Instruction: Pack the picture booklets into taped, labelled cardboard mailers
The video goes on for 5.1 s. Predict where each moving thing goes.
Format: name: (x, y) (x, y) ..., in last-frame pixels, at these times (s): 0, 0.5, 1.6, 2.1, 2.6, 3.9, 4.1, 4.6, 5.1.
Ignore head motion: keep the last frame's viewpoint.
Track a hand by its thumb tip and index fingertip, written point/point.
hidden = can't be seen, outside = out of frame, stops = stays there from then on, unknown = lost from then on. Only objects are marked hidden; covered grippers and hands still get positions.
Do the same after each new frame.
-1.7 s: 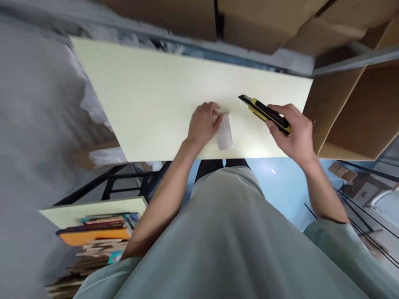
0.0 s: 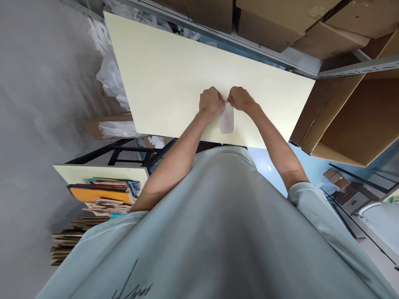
clear plastic wrapper: (227, 116) (226, 114) (240, 124) (237, 124) (236, 124) (234, 126) (234, 128) (227, 123) (227, 123)
thick stack of white labels: (227, 120) (227, 119) (246, 128) (242, 128) (241, 129) (241, 127) (243, 128) (247, 126) (248, 126)
left hand: (225, 96)/(222, 97) (214, 92)/(212, 96) (241, 127)/(239, 119) (238, 116)/(236, 122) (234, 118)/(236, 121) (216, 127)/(214, 126) (222, 122)/(219, 121) (216, 124)/(217, 121) (217, 123)/(215, 121)
right hand: (223, 101)/(226, 101) (218, 109)/(227, 100) (238, 134)/(247, 117) (243, 118)/(240, 118) (242, 114)/(242, 120) (262, 127)/(258, 129) (243, 124)/(246, 112) (250, 135)/(255, 118) (257, 132)/(255, 118)

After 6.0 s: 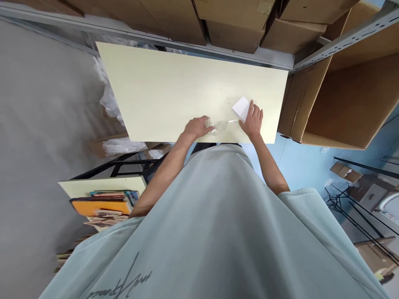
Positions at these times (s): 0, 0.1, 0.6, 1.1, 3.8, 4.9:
clear plastic wrapper: (221, 125) (222, 126) (208, 137) (197, 96) (194, 100) (194, 100)
thick stack of white labels: (243, 108) (243, 108) (243, 108) (244, 111) (255, 116) (255, 116)
left hand: (213, 128)/(208, 120) (216, 131)/(212, 124) (204, 140)/(198, 141) (195, 105)/(185, 93) unknown
right hand: (237, 118)/(251, 101) (236, 116)/(250, 99) (236, 113)/(251, 98) (241, 118)/(255, 106) (228, 128)/(226, 125) (237, 113)/(240, 117)

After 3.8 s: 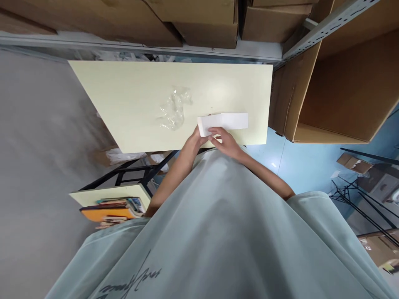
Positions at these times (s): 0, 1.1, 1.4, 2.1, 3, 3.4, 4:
thin stack of white labels: (210, 125) (206, 124) (207, 125) (206, 127) (231, 96) (252, 80) (255, 80)
right hand: (209, 136)/(208, 133) (223, 116)/(225, 120) (223, 114)/(226, 120) (222, 112)/(225, 119) (243, 97)/(245, 94) (257, 77)/(261, 81) (245, 115)/(248, 113)

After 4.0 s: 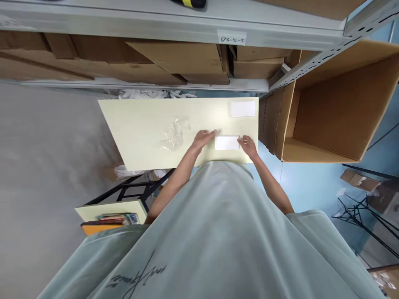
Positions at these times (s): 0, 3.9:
thick stack of white labels: (227, 143) outside
left hand: (218, 130)/(212, 130) (37, 151)/(53, 144)
right hand: (238, 137)/(241, 135) (35, 172)/(77, 157)

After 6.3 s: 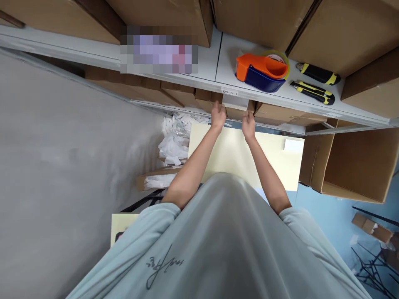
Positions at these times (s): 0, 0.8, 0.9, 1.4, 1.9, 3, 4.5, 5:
teal picture booklet: hidden (133, 289) (133, 289) (127, 296) (127, 293) (226, 221) (226, 175) (222, 177)
right hand: (240, 111)/(243, 109) (148, 249)/(155, 233) (126, 286)/(138, 263) (135, 294)/(140, 289) (140, 289)/(143, 290) (230, 233)/(236, 211) (236, 186)/(240, 171) (230, 182)/(232, 174)

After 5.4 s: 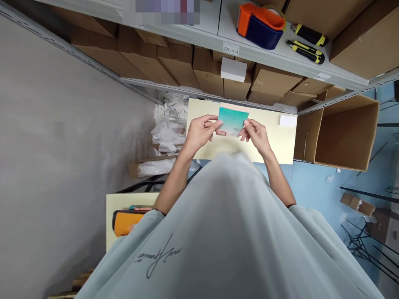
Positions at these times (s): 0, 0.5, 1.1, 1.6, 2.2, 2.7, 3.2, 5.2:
teal picture booklet: (233, 122) (236, 120) (245, 131) (235, 126) (229, 135) (240, 139) (225, 153) (191, 115)
left hand: (224, 121)/(221, 121) (231, 132)/(223, 112) (257, 144)/(258, 142) (227, 125)/(229, 129) (239, 134)/(239, 136) (231, 137)/(228, 139) (213, 143)/(211, 142) (153, 140)/(159, 143)
right hand: (246, 118)/(240, 126) (248, 124)/(245, 127) (241, 134)/(236, 139) (239, 132)/(243, 127) (223, 150)/(225, 143) (249, 138)/(244, 134) (231, 153)/(231, 151) (159, 144)/(159, 145)

